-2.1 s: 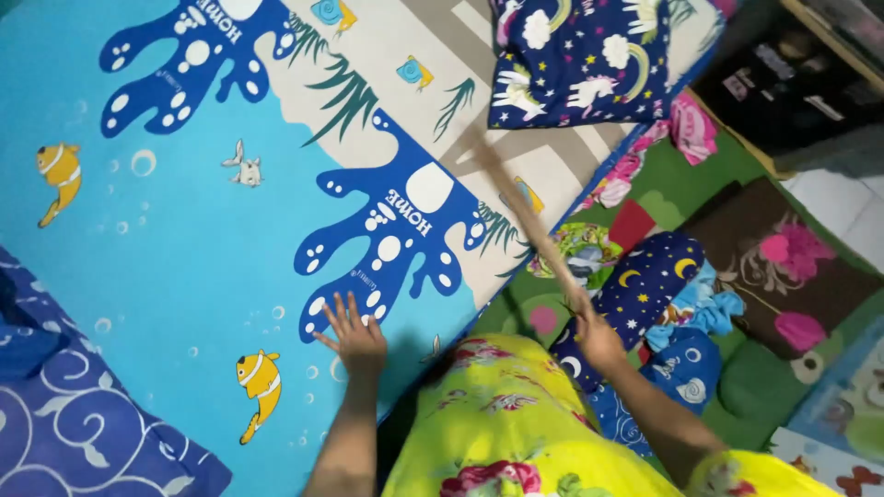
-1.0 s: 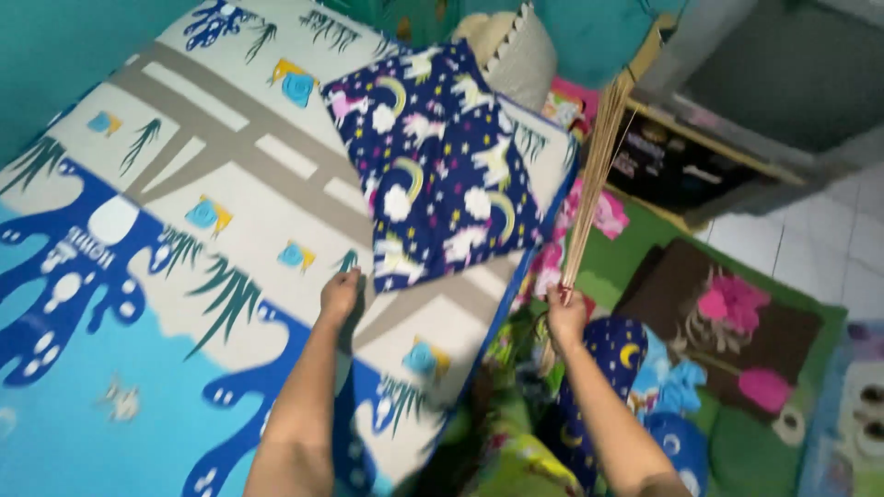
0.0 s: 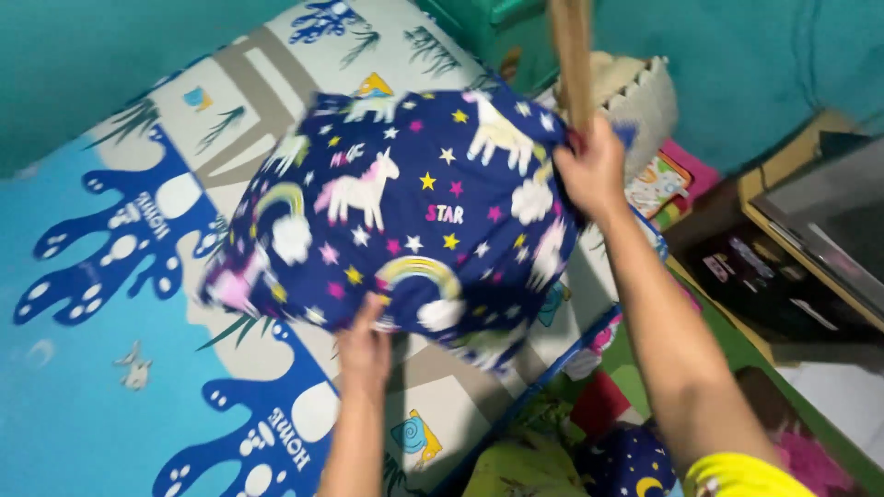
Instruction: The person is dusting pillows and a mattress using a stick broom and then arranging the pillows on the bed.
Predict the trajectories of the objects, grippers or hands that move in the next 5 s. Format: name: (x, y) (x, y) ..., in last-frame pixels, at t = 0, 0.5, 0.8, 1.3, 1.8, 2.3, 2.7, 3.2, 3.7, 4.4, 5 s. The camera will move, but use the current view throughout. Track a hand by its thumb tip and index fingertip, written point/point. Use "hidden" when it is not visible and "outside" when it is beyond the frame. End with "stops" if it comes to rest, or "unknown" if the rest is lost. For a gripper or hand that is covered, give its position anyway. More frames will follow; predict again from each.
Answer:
stick broom: (575, 69) (527, 176) (571, 245) (384, 302) (540, 234) (312, 411) (410, 317) (386, 295) (384, 330) (512, 307) (590, 358)
navy unicorn-print pillow: (407, 221) (380, 250) (373, 279) (378, 309) (368, 313) (373, 326) (352, 324) (357, 311) (378, 307) (377, 311) (373, 313)
left hand: (377, 284)/(360, 273) (316, 348)/(298, 357) (304, 334)/(281, 344) (306, 406)/(294, 416) (312, 408)/(306, 417) (280, 436)/(287, 430) (233, 364)/(239, 362) (233, 310)/(241, 327) (190, 347)/(193, 342) (273, 367)/(262, 381) (330, 396)/(309, 362)
right hand: (563, 147)/(576, 137) (519, 244)/(542, 251) (572, 342)/(560, 349) (424, 406)/(433, 386) (532, 326)/(544, 298) (394, 480)/(396, 467) (429, 414)/(432, 374) (409, 418)/(413, 379) (400, 424)/(393, 412) (502, 379)/(509, 381) (540, 421)/(563, 410)

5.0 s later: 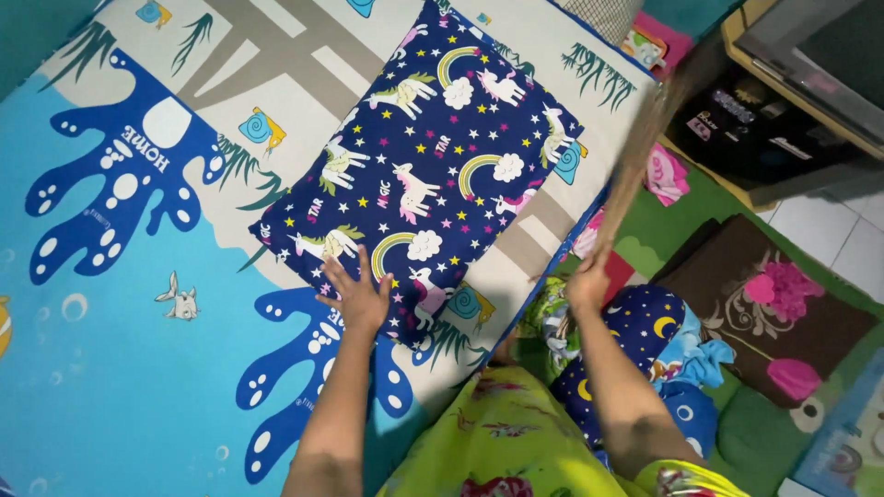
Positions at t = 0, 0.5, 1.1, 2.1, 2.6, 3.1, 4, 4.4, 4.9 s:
stick broom: (624, 186) (420, 264) (600, 131) (520, 129) (395, 222) (471, 145) (516, 36) (543, 66) (411, 289)
navy unicorn-print pillow: (418, 179) (415, 185) (404, 189) (404, 183) (407, 182) (409, 182) (304, 69) (373, 208) (362, 206)
left hand: (390, 272)/(361, 248) (404, 306)/(393, 308) (374, 338)/(344, 334) (379, 275)/(358, 257) (320, 284)/(310, 292) (357, 289)/(323, 287) (267, 37)/(224, 48) (368, 328)/(385, 305) (399, 336)/(383, 321)
right hand: (587, 255)/(604, 243) (502, 333)/(500, 318) (572, 188)/(573, 195) (537, 196)/(540, 198) (463, 287)/(465, 293) (525, 212)/(532, 203) (485, 92)/(491, 96) (537, 148)/(547, 151) (501, 293)/(500, 286)

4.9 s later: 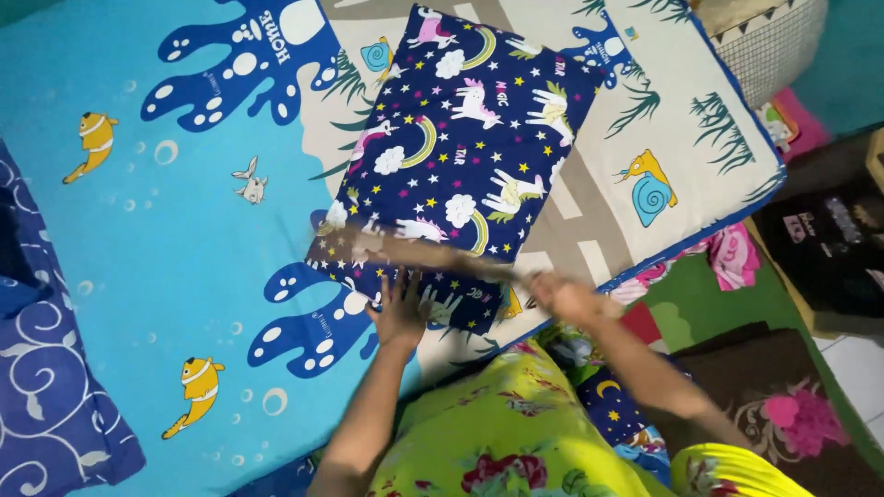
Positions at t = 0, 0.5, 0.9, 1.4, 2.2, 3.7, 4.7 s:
stick broom: (456, 261) (565, 146) (658, 130) (554, 131) (471, 210) (629, 120) (433, 195)
navy unicorn-print pillow: (449, 166) (451, 165) (452, 168) (456, 169) (445, 186) (453, 174) (458, 182)
left hand: (428, 298)/(418, 279) (439, 264)/(435, 233) (418, 250)/(420, 240) (419, 241)/(417, 243) (430, 235)/(428, 241) (416, 264)/(422, 258) (388, 279)/(392, 271)
right hand: (538, 301)/(539, 294) (570, 231)/(563, 237) (628, 227)/(629, 237) (577, 204)/(583, 212) (519, 305)/(528, 296) (599, 173)/(599, 185) (462, 271)/(469, 266)

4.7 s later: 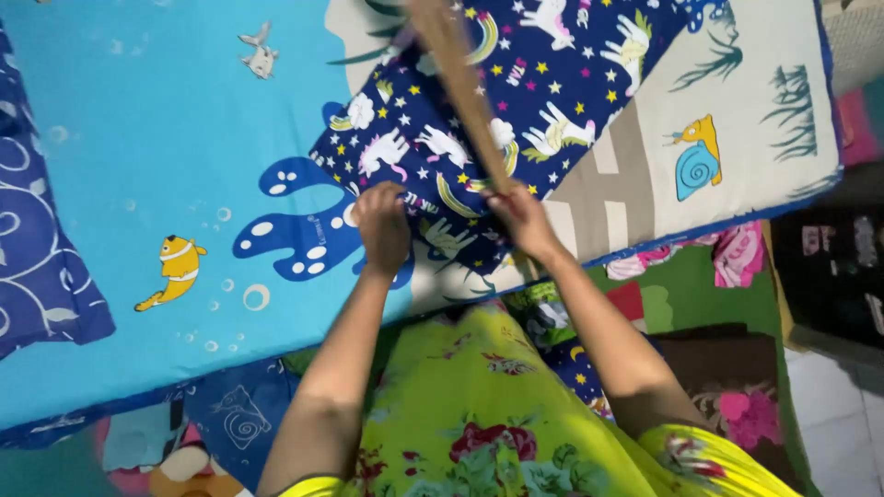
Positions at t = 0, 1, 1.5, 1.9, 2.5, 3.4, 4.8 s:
stick broom: (470, 110) (608, 71) outside outside (559, 109) (492, 108) (491, 103)
navy unicorn-print pillow: (497, 104) (490, 106) (540, 130) (489, 85) (466, 128) (487, 119) (478, 121)
left hand: (399, 197)/(404, 189) (384, 187)/(376, 149) (463, 281)/(452, 206) (387, 222)/(379, 225) (361, 206)/(361, 221) (286, 98)/(285, 95) (268, 84)/(266, 81)
right hand: (482, 203)/(489, 199) (555, 192)/(565, 198) (576, 112)/(638, 139) (274, 35)/(296, 25) (531, 194)/(535, 201) (482, 195)/(495, 204) (479, 193)/(495, 200)

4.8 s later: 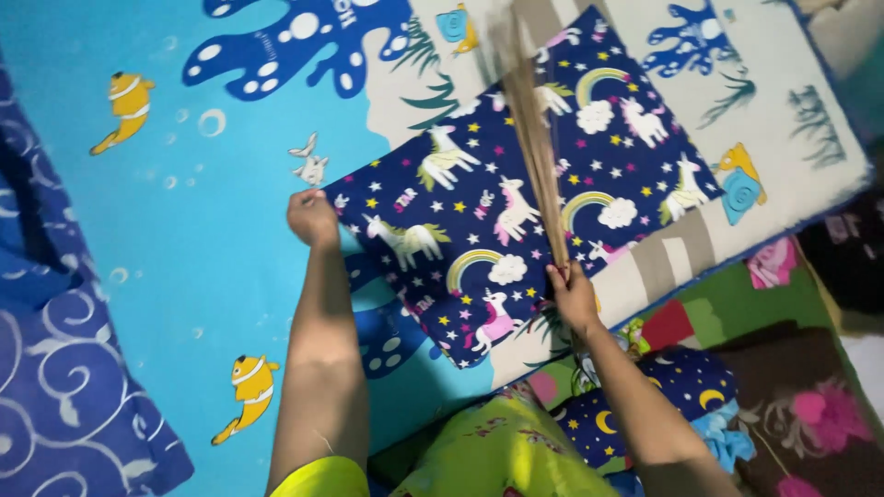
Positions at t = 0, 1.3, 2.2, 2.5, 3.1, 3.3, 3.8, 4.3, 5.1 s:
stick broom: (541, 179) (700, 155) (619, 30) (542, 103) (544, 141) stops
navy unicorn-print pillow: (522, 193) (515, 197) (439, 206) (420, 225) (427, 224) (432, 252) (249, 357) (250, 352) outside
left hand: (319, 195)/(318, 194) (452, 264)/(420, 248) (380, 362)/(382, 357) (382, 357)/(329, 379) (363, 303)/(331, 314) (376, 333)/(350, 344) (170, 448)/(142, 460) (204, 445)/(179, 444) outside
right hand: (547, 265)/(559, 267) (674, 235)/(670, 241) (569, 112)/(591, 114) (548, 174)/(552, 177) (495, 240)/(511, 231) (469, 250)/(496, 236) (307, 304)/(330, 288) (311, 345)/(356, 321) outside

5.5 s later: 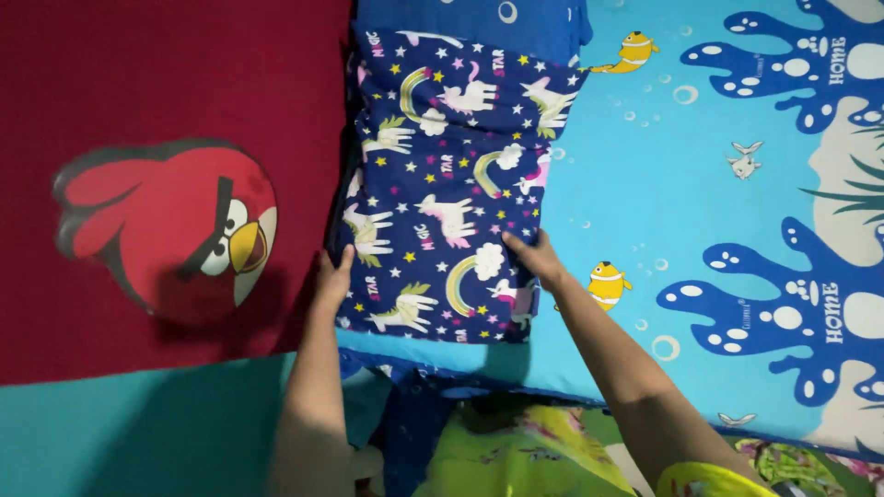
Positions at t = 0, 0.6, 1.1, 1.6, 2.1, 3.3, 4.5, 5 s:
navy unicorn-print pillow: (449, 186) (432, 192) (445, 202) (444, 179) (451, 188) (444, 192) (425, 215) (426, 217)
left hand: (352, 242)/(326, 246) (332, 268)/(318, 269) (351, 194)/(346, 202) (439, 74)/(442, 55) (434, 73)/(423, 85) (359, 111)/(360, 123) (317, 319)/(308, 311) (384, 219)/(354, 200)
right hand: (493, 226)/(526, 223) (464, 268)/(488, 278) (481, 224)/(496, 228) (507, 92)/(515, 69) (483, 88)/(493, 109) (556, 167)/(547, 179) (492, 333)/(504, 316) (447, 297)/(448, 257)

